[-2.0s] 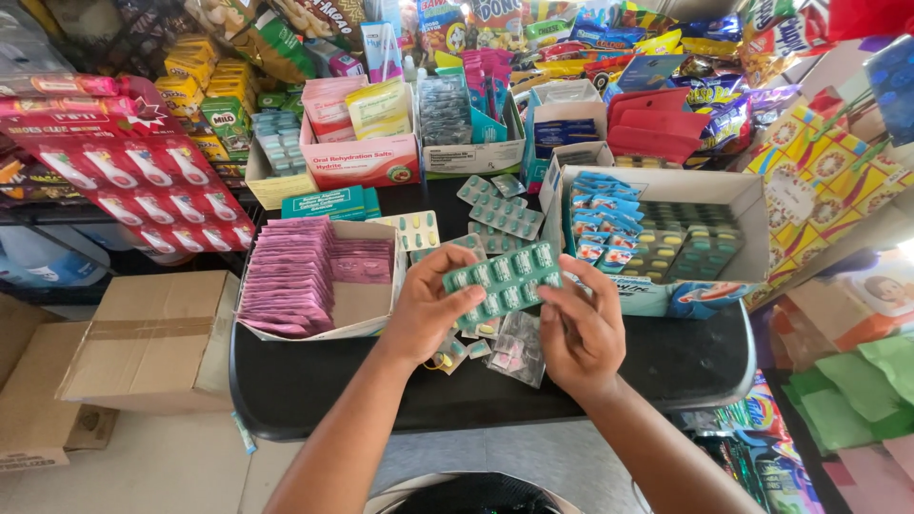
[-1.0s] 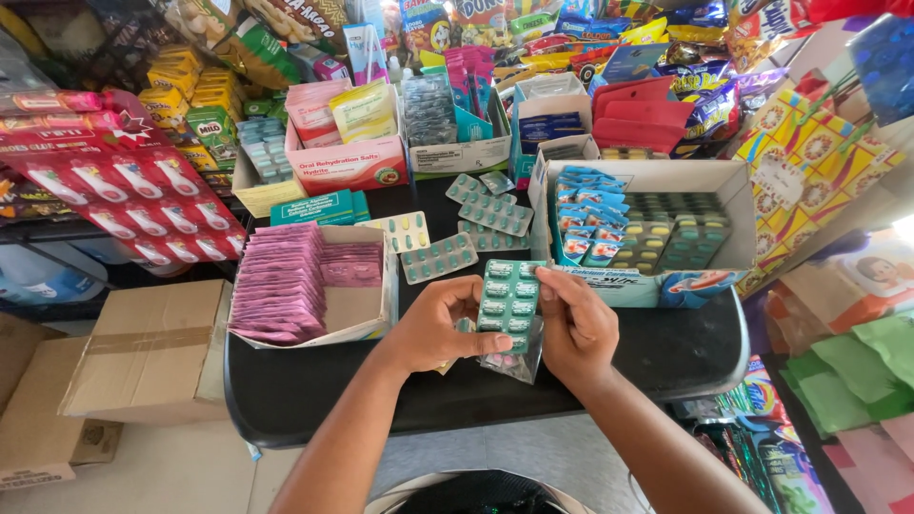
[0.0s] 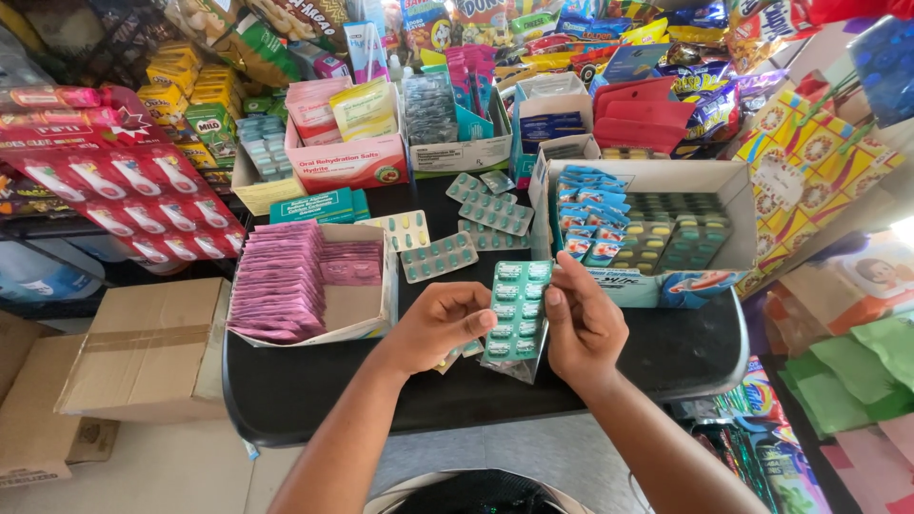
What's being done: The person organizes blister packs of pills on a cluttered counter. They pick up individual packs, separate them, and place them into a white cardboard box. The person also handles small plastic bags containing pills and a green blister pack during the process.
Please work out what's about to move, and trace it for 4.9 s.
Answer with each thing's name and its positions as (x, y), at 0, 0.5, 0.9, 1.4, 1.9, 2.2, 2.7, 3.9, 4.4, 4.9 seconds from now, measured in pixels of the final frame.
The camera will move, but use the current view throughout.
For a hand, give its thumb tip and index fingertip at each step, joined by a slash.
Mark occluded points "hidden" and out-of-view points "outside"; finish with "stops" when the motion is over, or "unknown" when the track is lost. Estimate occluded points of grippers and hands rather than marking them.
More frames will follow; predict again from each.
teal-backed blister pack of blue and yellow pills: (517, 310) (517, 309) (520, 322) (504, 300) (579, 265) (708, 220) (744, 225) hidden hidden hidden
left hand: (492, 315)/(488, 328) (488, 316)/(488, 326) (504, 358)/(506, 316) (503, 334)/(480, 279) (567, 276)/(554, 227) (686, 220)/(698, 188) (716, 231)/(743, 204) (682, 237)/(687, 237) (641, 232)/(643, 237) (649, 231)/(658, 222)
right hand: (553, 294)/(564, 261) (553, 298)/(563, 265) (538, 302)/(552, 289) (549, 303)/(561, 276) (617, 309)/(633, 286) (716, 255)/(753, 223) (748, 241)/(781, 193) (722, 249)/(721, 231) (706, 254)/(716, 231) (705, 253)/(715, 236)

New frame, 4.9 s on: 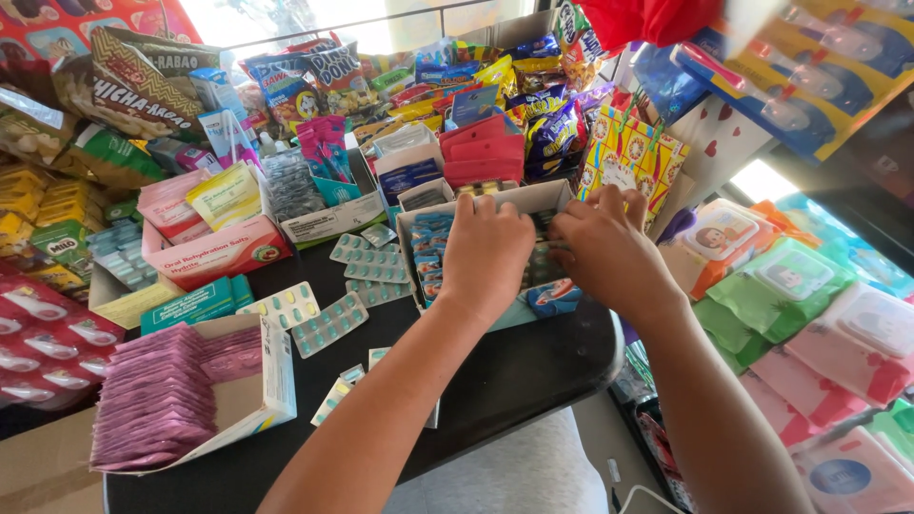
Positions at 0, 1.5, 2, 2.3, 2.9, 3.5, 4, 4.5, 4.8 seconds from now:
lime-green-backed blister pack of blue pills: (328, 324) (328, 324) (341, 317) (348, 319) (336, 296) (299, 285) (302, 283) (315, 298) (322, 342)
left hand: (505, 250)/(511, 240) (334, 280)/(336, 268) (312, 321)/(321, 311) (320, 325)/(327, 324) (330, 296)/(325, 284) (307, 280)/(272, 245) (279, 281)/(263, 235) (289, 292)/(281, 253) (284, 302)/(315, 287)
right hand: (556, 258)/(560, 241) (402, 373)/(378, 356) (370, 341)/(346, 314) (374, 333)/(349, 306) (360, 284)/(352, 281) (343, 301)/(334, 290) (337, 323)/(333, 314) (353, 311)/(348, 283) (364, 302)/(347, 293)

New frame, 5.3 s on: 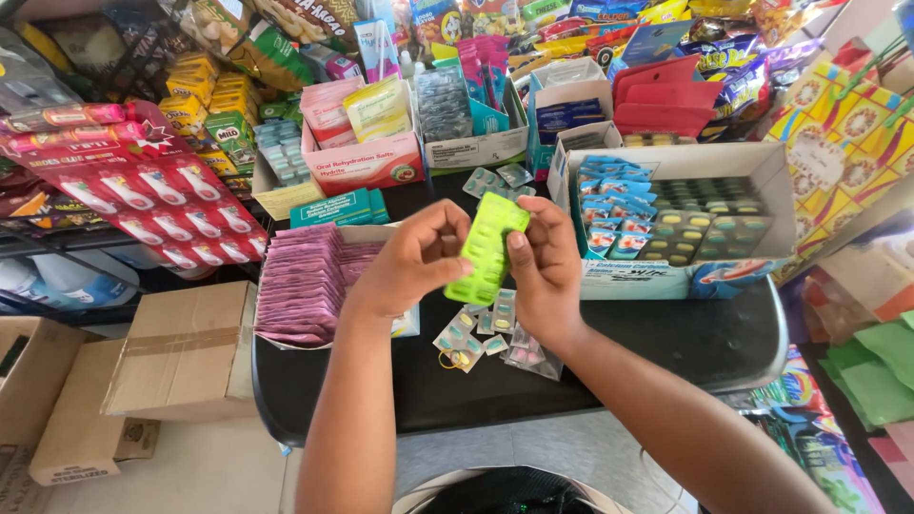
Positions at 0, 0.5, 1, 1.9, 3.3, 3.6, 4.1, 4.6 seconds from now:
lime-green-backed blister pack of blue pills: (487, 250) (493, 277) (494, 285) (483, 259) (715, 216) hidden hidden hidden
left hand: (469, 261)/(460, 240) (470, 280)/(468, 267) (472, 295)/(493, 258) (493, 281)/(458, 258) (676, 204)/(686, 198) (663, 218)/(671, 213) (660, 223)/(663, 219) (664, 220)/(664, 223)
right hand: (512, 239)/(520, 201) (518, 254)/(516, 221) (524, 259)/(515, 229) (508, 253)/(496, 230) (721, 223)/(727, 187) (728, 231)/(730, 209) (730, 239)/(733, 215) (723, 238)/(735, 218)

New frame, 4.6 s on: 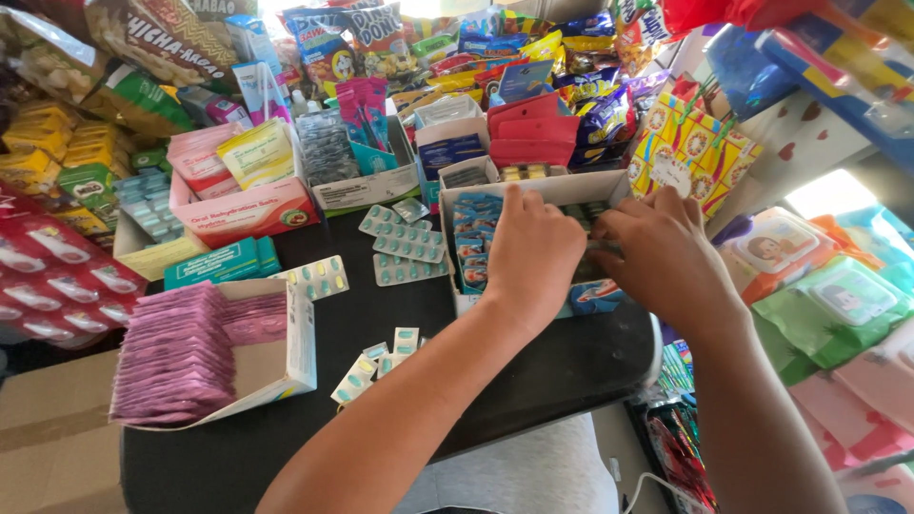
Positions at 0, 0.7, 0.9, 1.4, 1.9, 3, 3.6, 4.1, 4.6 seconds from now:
teal-backed blister pack of blue and yellow pills: (316, 278) (316, 278) hidden hidden hidden (360, 272) (362, 278) (355, 281) (371, 257)
left hand: (546, 246)/(547, 249) (421, 230)/(414, 202) (354, 276)/(349, 270) (375, 292)/(360, 258) (383, 264)/(373, 244) (312, 237)/(316, 213) (289, 240)/(360, 206) (279, 246)/(341, 225) (299, 268)/(311, 217)
right hand: (597, 259)/(605, 239) (555, 281)/(561, 273) (456, 379)/(434, 358) (403, 332)/(387, 315) (401, 288)/(396, 255) (387, 300)/(390, 282) (386, 325)/(373, 308) (386, 324)/(383, 303) (416, 308)/(424, 266)

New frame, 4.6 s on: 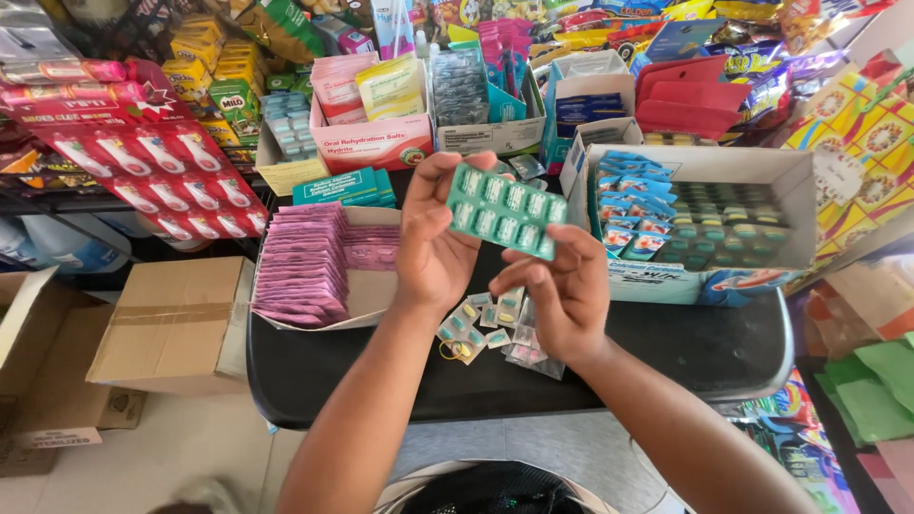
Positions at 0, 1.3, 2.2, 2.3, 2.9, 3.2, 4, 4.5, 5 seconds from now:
teal-backed blister pack of blue and yellow pills: (506, 211) (517, 275) (697, 256) (757, 241) (807, 233) (823, 240) hidden hidden hidden
left hand: (441, 209)/(456, 160) (493, 234)/(485, 227) (667, 262)/(678, 220) (710, 250)/(734, 211) (746, 229)/(777, 208) (766, 240)/(775, 219) (742, 258)/(739, 244) (734, 248)/(730, 252) (728, 263)/(719, 264)
right hand: (535, 272)/(554, 230) (535, 276)/(544, 236) (686, 286)/(690, 239) (739, 260)/(741, 218) (795, 243)/(825, 201) (807, 243)/(829, 205) (779, 263)/(774, 235) (776, 266)/(774, 255) (781, 264)/(776, 255)

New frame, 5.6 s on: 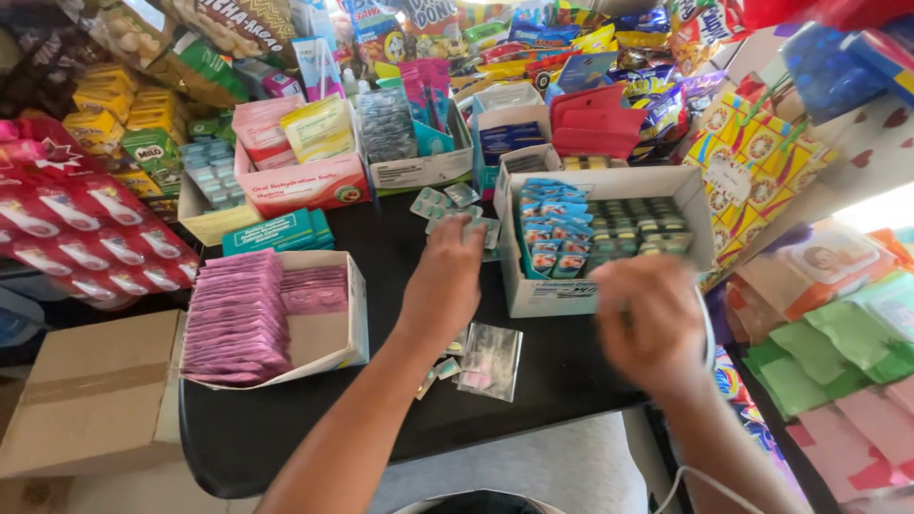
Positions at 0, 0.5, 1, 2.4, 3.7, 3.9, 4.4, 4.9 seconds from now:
lime-green-backed blister pack of blue pills: (480, 228) (466, 252) (453, 245) (533, 298) (637, 357) (687, 379) (699, 359) (709, 329)
left hand: (464, 266)/(483, 226) (451, 261)/(453, 252) (460, 273)/(440, 231) (496, 291)/(509, 261) (582, 389)/(591, 373) (595, 413)/(600, 344) (616, 381)/(622, 319) (652, 371)/(629, 310)
right hand: (606, 286)/(603, 282) (452, 369)/(445, 359) (460, 337)/(451, 320) (602, 299)/(604, 285) (657, 346)/(670, 333) (693, 367)/(709, 381) (686, 372)/(693, 363) (706, 369)/(716, 325)

